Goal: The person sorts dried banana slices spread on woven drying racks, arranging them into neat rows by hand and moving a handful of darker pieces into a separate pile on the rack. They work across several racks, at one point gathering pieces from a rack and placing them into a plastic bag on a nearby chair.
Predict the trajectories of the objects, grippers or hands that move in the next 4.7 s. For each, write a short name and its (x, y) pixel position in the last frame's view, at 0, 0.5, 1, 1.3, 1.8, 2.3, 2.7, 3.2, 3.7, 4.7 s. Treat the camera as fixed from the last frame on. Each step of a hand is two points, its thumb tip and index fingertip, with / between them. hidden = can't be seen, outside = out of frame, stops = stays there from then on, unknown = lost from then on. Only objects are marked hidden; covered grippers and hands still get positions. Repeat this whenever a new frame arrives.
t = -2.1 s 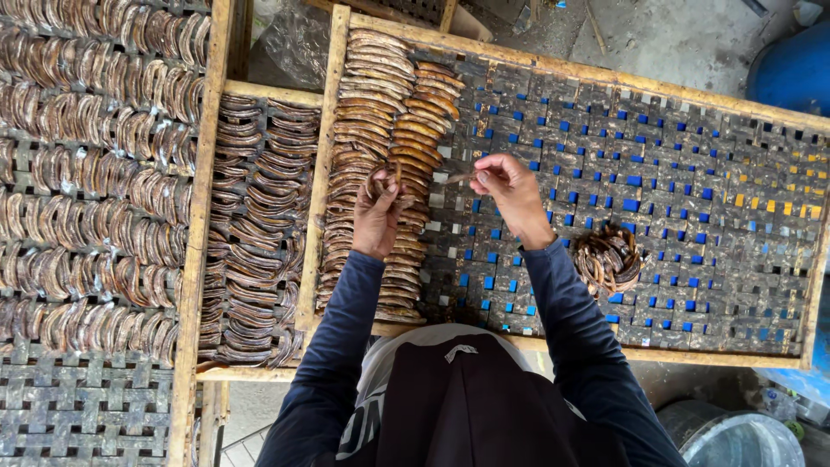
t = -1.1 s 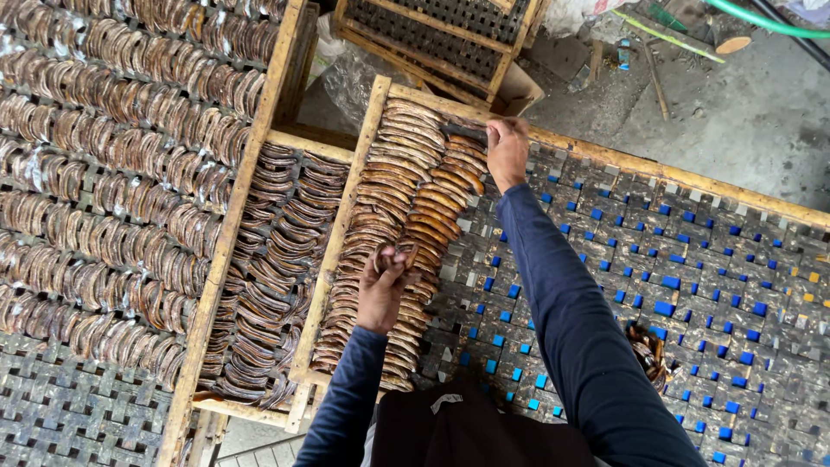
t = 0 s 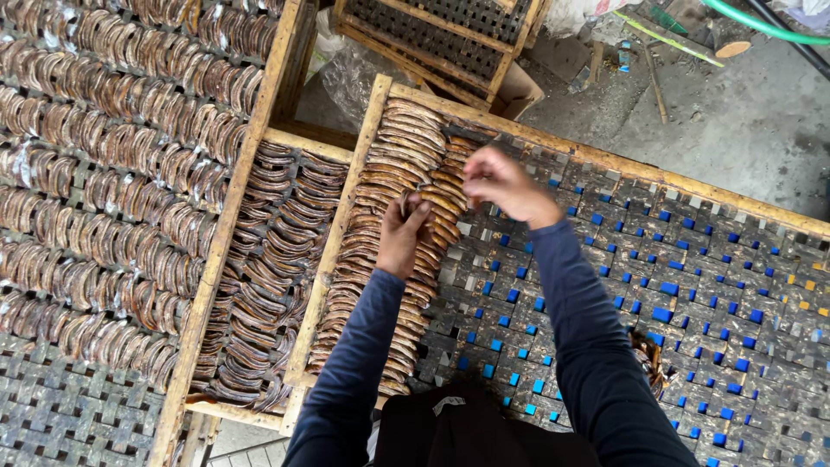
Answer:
handful of dried banana slices: (410, 205) (414, 169) (423, 132) (430, 122) (428, 132) (426, 129) (422, 134) (430, 138) (436, 156) (396, 174)
dark dried banana slice: hidden (458, 188) (461, 139) (457, 131) (467, 135) (466, 134) (466, 134) (466, 134) (466, 134) hidden
left hand: (424, 207)/(418, 202) (429, 167)/(421, 161) (443, 133)/(434, 128) (446, 129)/(436, 117) (413, 113)/(430, 113) (431, 129)/(434, 119) (431, 140)/(431, 129) (440, 147)/(443, 137) (447, 164)/(448, 153) (406, 179)/(404, 172)
right hand: (470, 187)/(472, 175) (454, 196)/(461, 184) (466, 153)/(473, 141) (469, 145)/(471, 141) (472, 144)/(476, 135) (452, 158)/(456, 148) (464, 157)/(466, 149) (454, 161)/(460, 149) (462, 159)/(472, 154) (469, 137)/(475, 134)

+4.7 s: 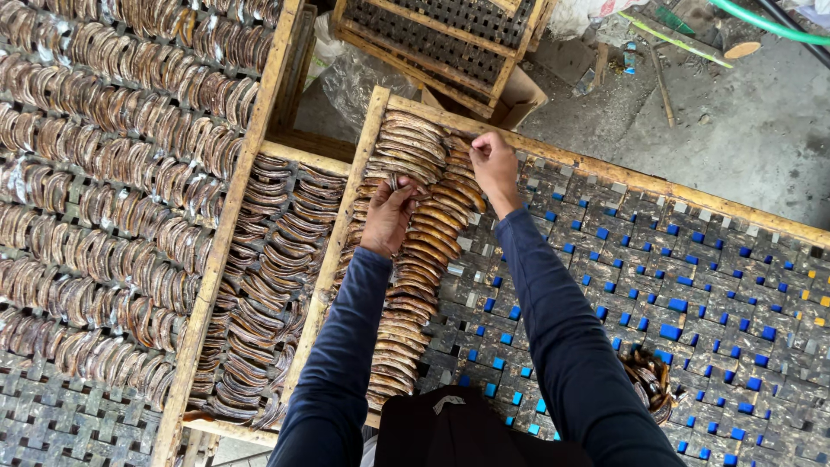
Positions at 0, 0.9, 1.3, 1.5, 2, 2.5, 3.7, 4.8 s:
handful of dried banana slices: (396, 183) (433, 233) (421, 290) (409, 321) (379, 361) (385, 347) hidden hidden
small dark banana slice: hidden (459, 243) (439, 298) (431, 321) (413, 374) (417, 368) hidden (446, 388)
left hand: (406, 188)/(404, 181) (421, 223)/(441, 220) (441, 310)/(438, 296) (428, 336)/(423, 326) (389, 365)/(390, 358) (397, 355)/(390, 341) (438, 374)/(442, 370) (424, 381)/(422, 372)
right hand: (471, 145)/(476, 141) (464, 249)/(463, 233) (446, 340)/(457, 326) (426, 354)/(440, 344) (424, 367)/(431, 365) (431, 363)/(438, 363) (446, 354)/(439, 351) (475, 368)/(476, 365)

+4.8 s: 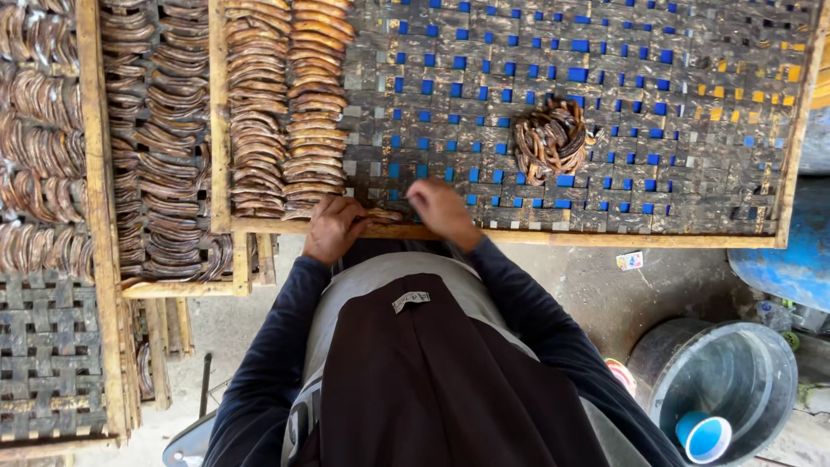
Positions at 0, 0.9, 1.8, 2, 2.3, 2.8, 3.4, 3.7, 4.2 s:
golden dried banana slice: hidden (431, 155) (370, 199) (371, 199) (367, 198) (372, 197) hidden hidden hidden
brown dried banana slice: hidden hidden hidden hidden hidden hidden (358, 177) (365, 190) (369, 190)
left hand: (367, 223)/(361, 213) (393, 174)/(388, 155) (361, 202)/(357, 194) (364, 202)/(355, 193) (353, 193)/(352, 187) (351, 184)/(348, 180) (352, 181)/(351, 177) (352, 195)/(351, 188) (345, 185)/(340, 176)
right hand: (413, 197)/(413, 195) (445, 150)/(440, 148) (382, 199)/(383, 187) (383, 198)/(384, 188) (384, 196)/(386, 193) (516, 135)/(517, 130) (362, 181)/(363, 169) (379, 189)/(383, 185) (518, 141)/(525, 123)

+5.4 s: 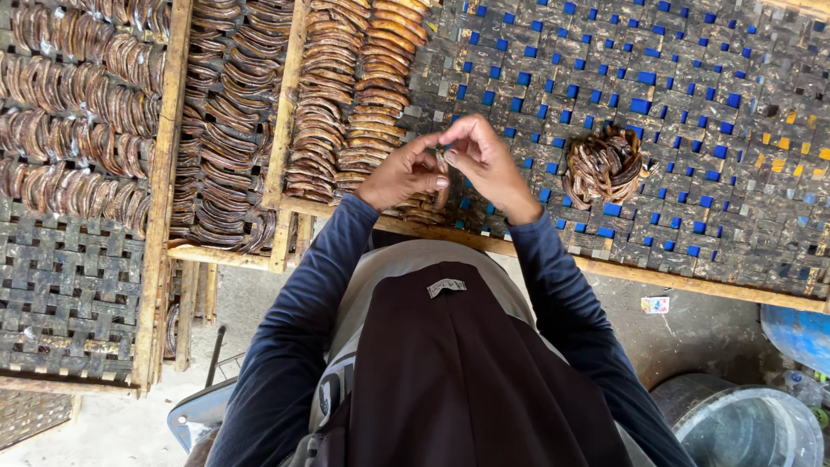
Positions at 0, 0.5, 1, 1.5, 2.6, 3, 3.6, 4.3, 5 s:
curved dried banana slice: (442, 182) (418, 180) (419, 181) (419, 183) hidden hidden hidden hidden hidden
thin pale banana slice: hidden hidden hidden hidden (465, 156) (420, 163) (416, 163) (382, 162) (346, 162)
orange-brown banana slice: hidden hidden hidden hidden hidden hidden hidden (548, 133) (419, 171)
left hand: (442, 180)/(448, 141) (406, 178)/(401, 172) (401, 180)/(400, 173) (406, 175)/(407, 167) (429, 156)/(441, 159) (409, 164)/(405, 161) (411, 163)/(409, 161) (362, 141)/(343, 127) (407, 167)/(411, 163)
right hand: (446, 155)/(449, 137) (432, 181)/(432, 175) (447, 185)/(445, 183) (579, 161)/(580, 154) (486, 147)/(484, 135) (438, 167)/(439, 162) (490, 156)/(488, 155) (552, 143)/(555, 133) (432, 176)/(434, 166)

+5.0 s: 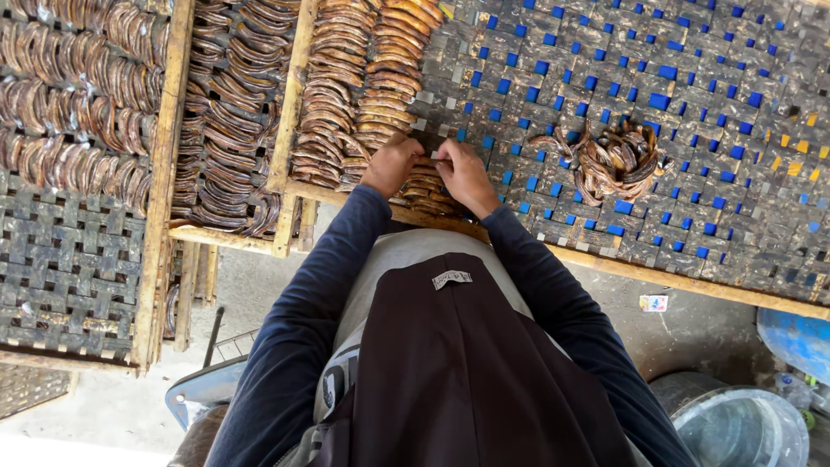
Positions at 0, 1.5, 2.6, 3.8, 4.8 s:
reddish curved banana slice: (550, 141) (431, 146) (455, 174) (428, 166) (428, 166)
left hand: (415, 154)/(419, 150) (419, 140)/(417, 134) (444, 167)/(442, 162) (469, 226)/(471, 215) (478, 221)/(477, 215)
right hand: (440, 164)/(443, 154) (445, 166)/(444, 152) (480, 192)/(476, 183) (484, 232)/(484, 211) (498, 231)/(496, 225)

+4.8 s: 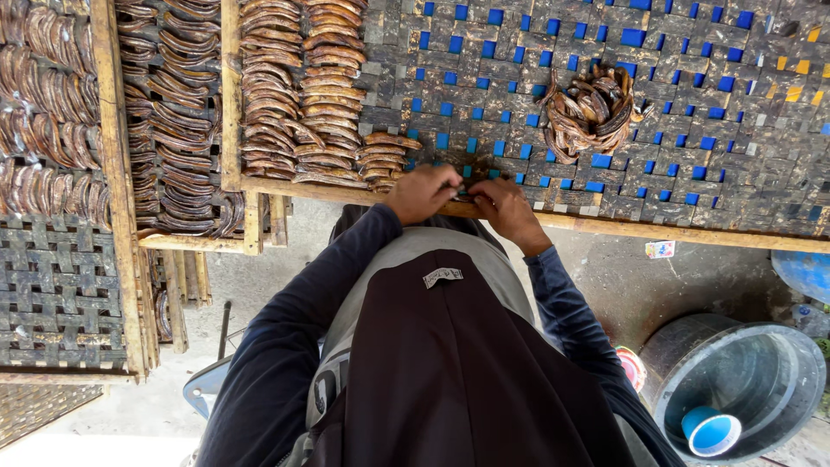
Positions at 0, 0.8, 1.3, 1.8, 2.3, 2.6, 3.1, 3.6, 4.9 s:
slender dried banana slice: hidden hidden hidden hidden (486, 116) (401, 114) (399, 127) (404, 128) (392, 127)
left hand: (455, 191)/(453, 184) (458, 192)/(455, 186) (461, 188)/(458, 178) (451, 179)/(449, 175) (430, 136)/(440, 135) (389, 111)/(394, 101) (380, 125)/(383, 122) (387, 126)/(381, 120) (372, 124)/(381, 116)
right hand: (477, 198)/(474, 192) (503, 181)/(504, 175) (510, 200)/(516, 190) (568, 138)/(578, 128) (509, 117)/(506, 107) (418, 118)/(412, 107) (419, 131)/(416, 125) (425, 128)/(422, 123) (415, 131)/(404, 122)

